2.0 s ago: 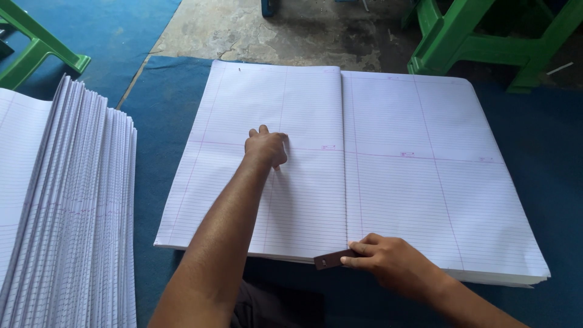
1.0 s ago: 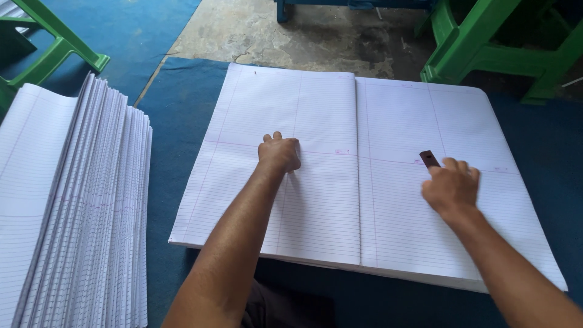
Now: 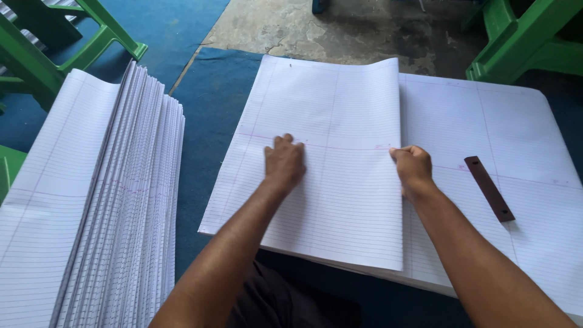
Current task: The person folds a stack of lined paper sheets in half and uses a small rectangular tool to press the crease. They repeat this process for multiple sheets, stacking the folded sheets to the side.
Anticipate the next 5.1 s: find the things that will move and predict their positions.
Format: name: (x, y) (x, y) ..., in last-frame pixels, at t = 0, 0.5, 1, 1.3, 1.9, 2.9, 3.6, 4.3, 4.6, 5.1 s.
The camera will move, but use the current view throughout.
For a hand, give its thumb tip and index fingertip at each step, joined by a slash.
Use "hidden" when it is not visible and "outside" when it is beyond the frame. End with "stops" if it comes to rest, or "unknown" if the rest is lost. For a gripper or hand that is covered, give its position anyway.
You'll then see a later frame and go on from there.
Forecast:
small brown rectangular creasing tool: (489, 189) (489, 189) (489, 189) (489, 189) (489, 189) (489, 189) (489, 189) (488, 187) (488, 186) (430, 161)
folded bunch of lined paper sheets: (312, 155) (353, 156) (361, 157) (350, 155) (336, 152) (322, 154) (321, 156) (323, 156) (327, 155) (329, 155)
left hand: (294, 157)/(300, 153) (276, 153)/(271, 153) (288, 155)/(285, 155) (288, 151)/(287, 149) (288, 150)/(283, 149) (286, 151)/(282, 149) (279, 147)/(280, 147) (293, 151)/(299, 151) (311, 171)/(317, 147) (313, 174)/(325, 141)
right hand: (392, 150)/(392, 156) (433, 149)/(432, 158) (394, 136)/(398, 136) (380, 157)/(376, 144) (343, 158)/(360, 134) (317, 162)/(337, 136) (314, 166)/(334, 141) (425, 159)/(441, 132) (480, 200)/(497, 184) (440, 182)/(432, 153)

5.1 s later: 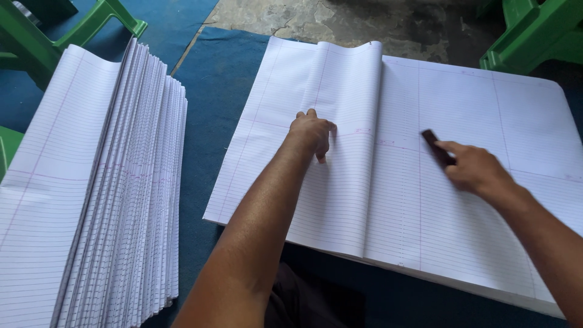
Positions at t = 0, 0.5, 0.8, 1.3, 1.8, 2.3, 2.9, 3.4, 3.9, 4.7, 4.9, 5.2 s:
small brown rectangular creasing tool: (443, 153) (361, 174) (365, 169) (366, 119) (368, 81) (368, 58) (375, 51) (372, 76) (369, 109) (349, 195) (345, 216) (343, 240)
folded bunch of lined paper sheets: (339, 144) (340, 144) (338, 142) (341, 140) (340, 139) (341, 132) (342, 134) (341, 136) (340, 137) (341, 142) (342, 142) (345, 146)
left hand: (322, 162)/(334, 129) (321, 162)/(334, 129) (320, 162)/(333, 127) (321, 160)/(333, 123) (320, 156)/(331, 121) (317, 152)/(326, 121) (316, 148)/(325, 120) (320, 153)/(328, 119) (322, 156)/(332, 124) (321, 161)/(330, 124) (322, 161)/(329, 126) (320, 162)/(327, 139)
right hand: (451, 174)/(444, 144) (379, 179)/(356, 175) (377, 177)/(358, 171) (370, 129)/(364, 127) (372, 93)/(373, 88) (374, 71)/(372, 63) (384, 68)/(377, 53) (389, 91)/(374, 78) (386, 125)/(368, 110) (369, 202)/(351, 196) (372, 228)/(348, 217) (373, 254)/(347, 239)

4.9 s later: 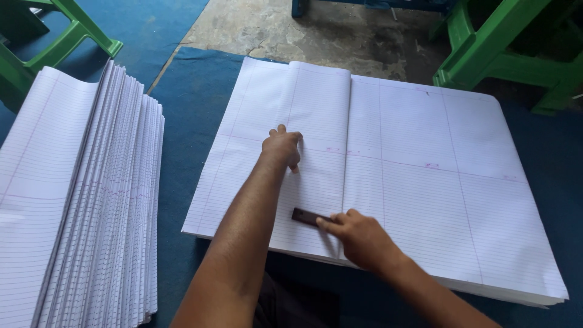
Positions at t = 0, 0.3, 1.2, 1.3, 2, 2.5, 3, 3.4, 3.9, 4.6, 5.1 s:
small brown rectangular creasing tool: (316, 220) (315, 240) (441, 203) (489, 200) (560, 268) (562, 269) hidden hidden hidden hidden hidden
folded bunch of lined paper sheets: (312, 153) (313, 155) (309, 159) (310, 160) (314, 160) (312, 159) (305, 154) (320, 148) (314, 154) (301, 153) (206, 129)
left hand: (295, 171)/(300, 139) (293, 171)/(299, 151) (296, 169)/(297, 173) (298, 172)/(300, 176) (354, 198)/(342, 180) (353, 189)/(338, 166) (336, 155)/(336, 158) (332, 112)/(331, 102) (292, 137)/(293, 130) (271, 153)/(259, 139) (164, 118)/(161, 107)
right hand: (341, 229)/(320, 221) (342, 253)/(319, 240) (458, 225)/(442, 204) (500, 222)/(492, 200) (554, 268)/(560, 260) (558, 262)/(565, 258) (558, 221)/(558, 212) (413, 172)/(419, 158) (347, 178)/(347, 180) (325, 180)/(328, 173) (235, 165)/(243, 152)

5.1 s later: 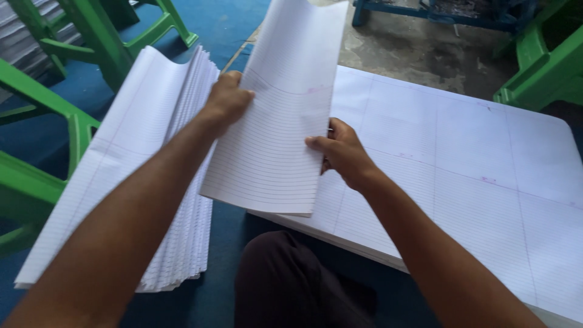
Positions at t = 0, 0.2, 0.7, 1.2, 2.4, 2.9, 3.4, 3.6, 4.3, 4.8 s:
folded bunch of lined paper sheets: (278, 109) (227, 110) (125, 143) (119, 166) (131, 172) (124, 153) (124, 153) (124, 153) (124, 153) hidden
left hand: (250, 92)/(247, 83) (193, 97)/(188, 87) (80, 132)/(82, 124) (78, 157)/(69, 147) (93, 160)/(80, 146) (229, 113)/(230, 97) (327, 179)/(329, 169) (356, 195)/(359, 189) (471, 254)/(462, 223) (527, 274)/(532, 260)
right hand: (309, 138)/(313, 130) (251, 139)/(257, 129) (132, 174)/(151, 160) (119, 199)/(143, 186) (116, 201)/(159, 161) (233, 156)/(252, 131) (347, 184)/(352, 181) (403, 200)/(407, 198) (560, 265)/(555, 246) outside

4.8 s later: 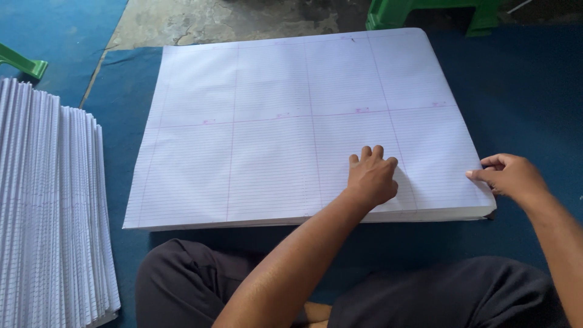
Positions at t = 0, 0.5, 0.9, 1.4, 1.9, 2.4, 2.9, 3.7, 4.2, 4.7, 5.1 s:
bunch of large unfolded lined paper sheets: (312, 118) (313, 118) (313, 119) (312, 118) (313, 118) (313, 118) (316, 115) (320, 110) (319, 109) (314, 114) (315, 114)
left hand: (387, 184)/(391, 169) (396, 185)/(398, 167) (395, 184)/(399, 166) (395, 183)/(399, 164) (396, 182)/(400, 163) (446, 156)/(435, 151) (420, 114)/(426, 123) (400, 79)/(410, 89) (390, 76)/(403, 84) (432, 72)/(409, 81) (443, 79)/(409, 78)
right hand: (468, 174)/(485, 165) (472, 173)/(492, 168) (476, 170)/(489, 166) (475, 171)/(489, 167) (485, 163)/(488, 172) (495, 190)/(499, 209) (456, 184)/(474, 195) (470, 191)/(492, 200) (469, 189)/(485, 198) stops

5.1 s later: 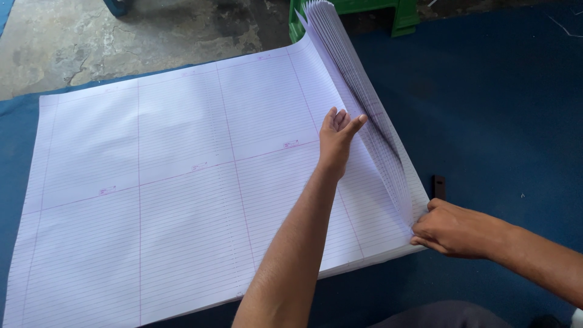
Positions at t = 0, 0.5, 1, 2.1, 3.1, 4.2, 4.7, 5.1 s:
left hand: (365, 116)/(333, 109) (359, 125)/(324, 99) (373, 119)/(356, 111) (368, 122)/(355, 110) (369, 120)/(360, 116) (360, 123)/(359, 126) (355, 113)/(331, 105) (350, 129)/(345, 117)
right hand: (411, 246)/(428, 250) (412, 246)/(426, 250) (411, 247)/(426, 249) (411, 247)/(425, 249) (410, 247)/(423, 249) (382, 154)/(388, 157) (405, 153)/(404, 151) (408, 160)/(407, 166)

